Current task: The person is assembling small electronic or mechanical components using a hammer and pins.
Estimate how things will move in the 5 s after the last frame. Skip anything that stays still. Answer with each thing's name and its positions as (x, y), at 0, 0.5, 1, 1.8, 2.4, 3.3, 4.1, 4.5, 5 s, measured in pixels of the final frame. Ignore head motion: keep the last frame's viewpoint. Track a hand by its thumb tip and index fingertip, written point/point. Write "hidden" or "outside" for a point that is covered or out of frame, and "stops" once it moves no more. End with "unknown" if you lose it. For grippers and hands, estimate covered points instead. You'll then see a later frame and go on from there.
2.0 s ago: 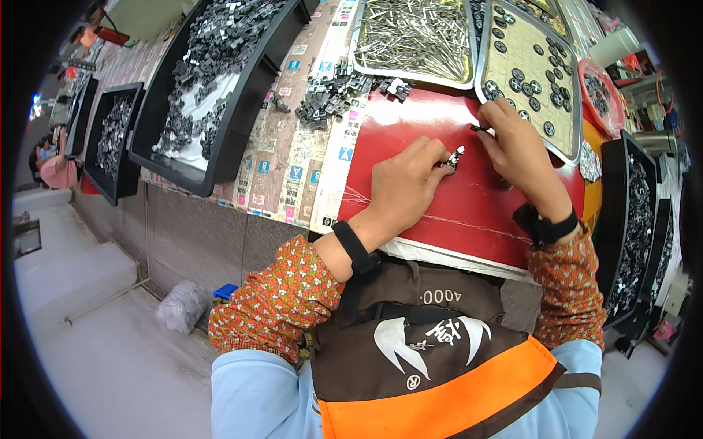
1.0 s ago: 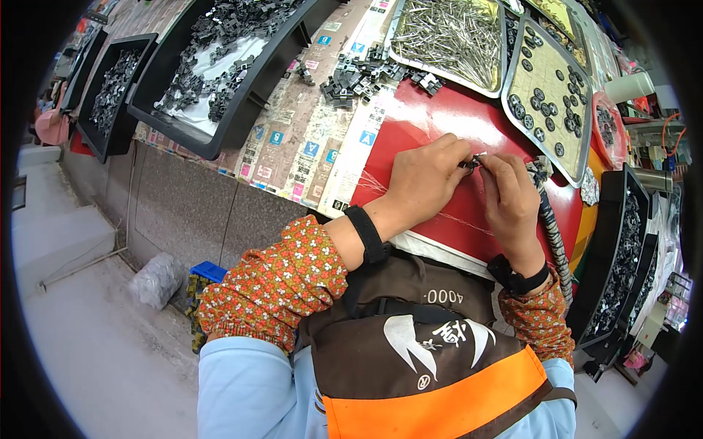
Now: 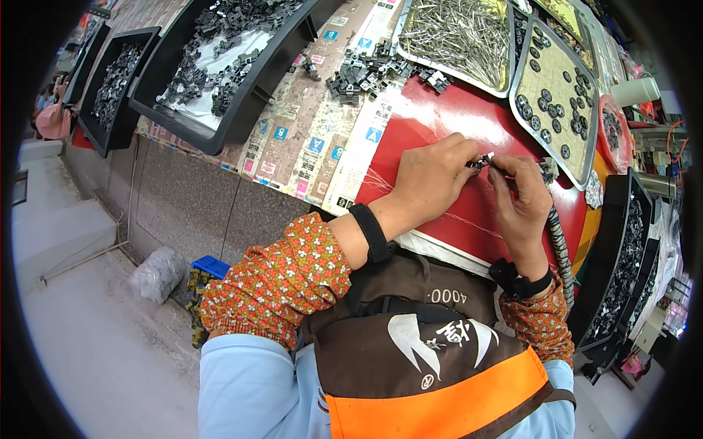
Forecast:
right hand: (497, 171)/(499, 160) (497, 171)/(499, 159) (498, 169)/(499, 158) (491, 176)/(490, 166) (495, 175)/(498, 167) (483, 178)/(490, 152) (498, 168)/(498, 159) (498, 173)/(497, 160) (499, 186)/(498, 163)

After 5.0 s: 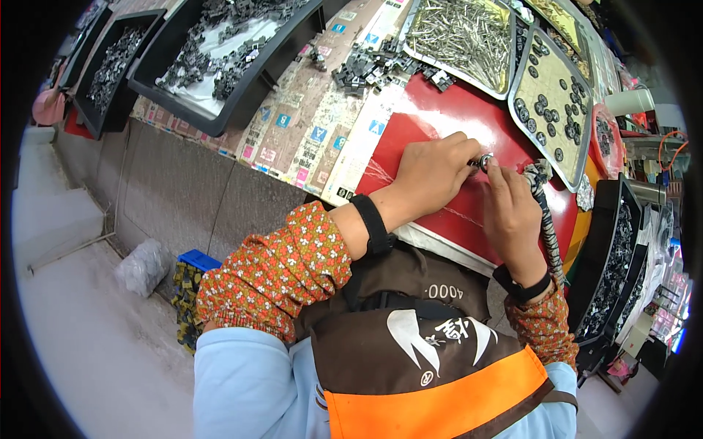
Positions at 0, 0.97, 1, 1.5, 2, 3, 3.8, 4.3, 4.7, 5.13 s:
small grey toy car chassis: (478, 162) (466, 164) (467, 163) (467, 164) (467, 163) (493, 165) (497, 177) (528, 193) (633, 273) hidden
cloth-wrapped hammer: (547, 222) (518, 199) (517, 197) (524, 208) (540, 214) (541, 225) stops
left hand: (471, 166)/(471, 157) (469, 168)/(468, 160) (469, 168)/(468, 159) (469, 169)/(466, 161) (466, 169)/(465, 162) (486, 174)/(478, 168) (490, 184)/(482, 174) (490, 200)/(493, 175) (462, 160)/(460, 148) (461, 162)/(462, 151)
right hand: (497, 184)/(498, 161) (524, 219)/(544, 181) (516, 217)/(532, 176) (524, 222)/(539, 186) (536, 222)/(560, 187) (506, 194)/(502, 182) (493, 202)/(510, 186) (526, 216)/(538, 197) (628, 280)/(632, 283) (624, 240)/(630, 236)

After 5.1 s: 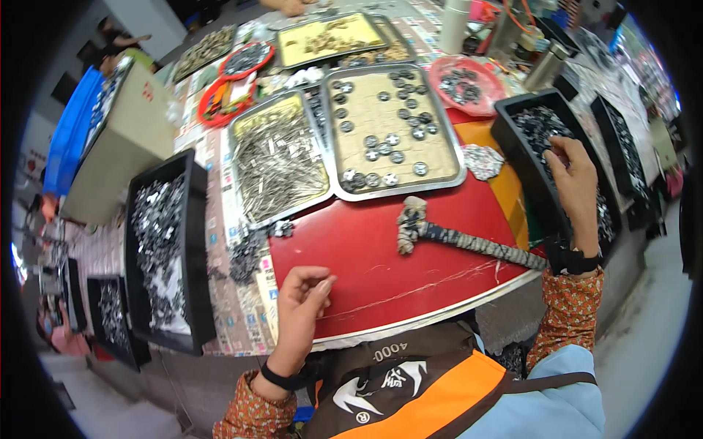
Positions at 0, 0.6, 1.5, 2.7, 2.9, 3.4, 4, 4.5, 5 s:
metal tray with beige liner: (391, 130) (391, 130) (391, 112) (394, 81) (395, 97) (391, 108) (409, 81) (537, 122) (415, 142)
left hand: (325, 283)/(323, 273) (292, 308)/(291, 300) (301, 303)/(301, 295) (309, 301)/(309, 293) (308, 302)/(308, 294) (311, 300)/(311, 292) (386, 296)/(387, 283) (416, 325)/(425, 318) (400, 323)/(426, 313)
right hand: (547, 154)/(550, 141) (409, 132)/(402, 122) (447, 100)/(448, 98) (455, 72)/(459, 76) (448, 84)/(453, 86) (446, 107)/(453, 98) (485, 106)/(486, 98) (591, 192)/(589, 188) (472, 168)/(471, 170)

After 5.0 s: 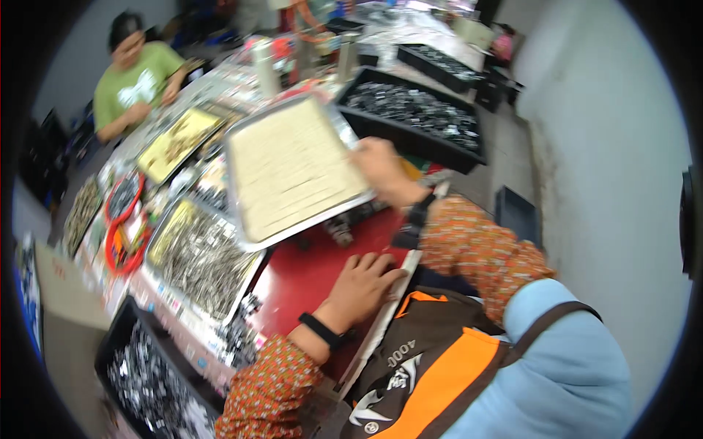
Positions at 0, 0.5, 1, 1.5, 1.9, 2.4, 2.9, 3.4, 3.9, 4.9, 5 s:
metal tray with beige liner: (297, 168) (242, 191) (244, 183) (245, 170) (268, 170) stops
large grey plastic bin: hidden (502, 337) (502, 337) (502, 337) (502, 337) (494, 347) (486, 351) (492, 322) (491, 313) (473, 330) (484, 325)
left hand: (394, 296)/(403, 271) (376, 305)/(373, 286) (347, 335)/(360, 292) (298, 310)/(291, 289) (405, 242)/(405, 231) (501, 222)/(495, 221) (501, 230)/(497, 233) (488, 274)/(472, 274) (472, 301)/(452, 293) (472, 293)/(456, 283) (478, 291)/(459, 283)
right hand: (348, 153)/(348, 157) (279, 184)/(283, 177) (280, 188)/(282, 176) (276, 191)/(271, 189) (438, 183)/(432, 187) (465, 340)/(470, 343) (461, 336)/(461, 338) (461, 313)/(463, 312) (462, 308)/(466, 306) (462, 415)/(456, 416) (484, 411)/(480, 412)

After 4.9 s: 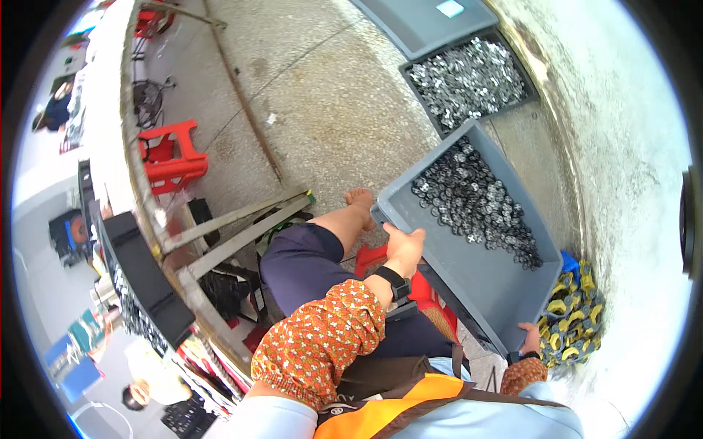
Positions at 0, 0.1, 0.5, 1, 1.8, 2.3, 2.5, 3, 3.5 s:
large grey plastic bin: (472, 236) (480, 228) (518, 96) (81, 356) outside outside outside outside outside
left hand: (418, 228)/(394, 222) (420, 227)/(394, 223) (360, 222)/(343, 192) (156, 419)/(143, 384) (196, 407)/(194, 402) (188, 388)/(183, 384) (187, 385)/(182, 381) (187, 381)/(182, 378) (185, 377)/(179, 374)
right hand: (523, 324)/(521, 323) (544, 319)/(543, 315) (582, 214)/(571, 202) unknown

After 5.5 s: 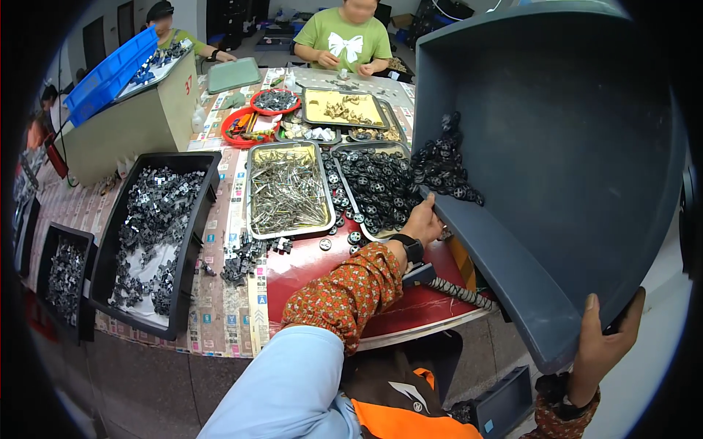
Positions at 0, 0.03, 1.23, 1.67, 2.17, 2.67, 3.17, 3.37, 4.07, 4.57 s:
large grey plastic bin: (544, 176) (544, 175) (560, 210) (583, 254) (548, 406) (455, 424) (486, 409) (504, 411) stops
left hand: (430, 194)/(441, 197) (430, 194)/(442, 197) (444, 183)/(465, 187) (501, 235)/(500, 235) (551, 372)/(554, 353) (466, 390)/(467, 374) (438, 387)/(440, 386) (450, 395)/(449, 397) (458, 396)/(462, 399) (463, 401)/(468, 404)
right hand: (599, 301)/(625, 276) (596, 304)/(623, 280) (549, 368)/(566, 361) (570, 424)/(581, 420) outside outside (444, 438)/(444, 438) (468, 433)/(468, 435) (483, 428)/(478, 431) (492, 428)/(480, 430)

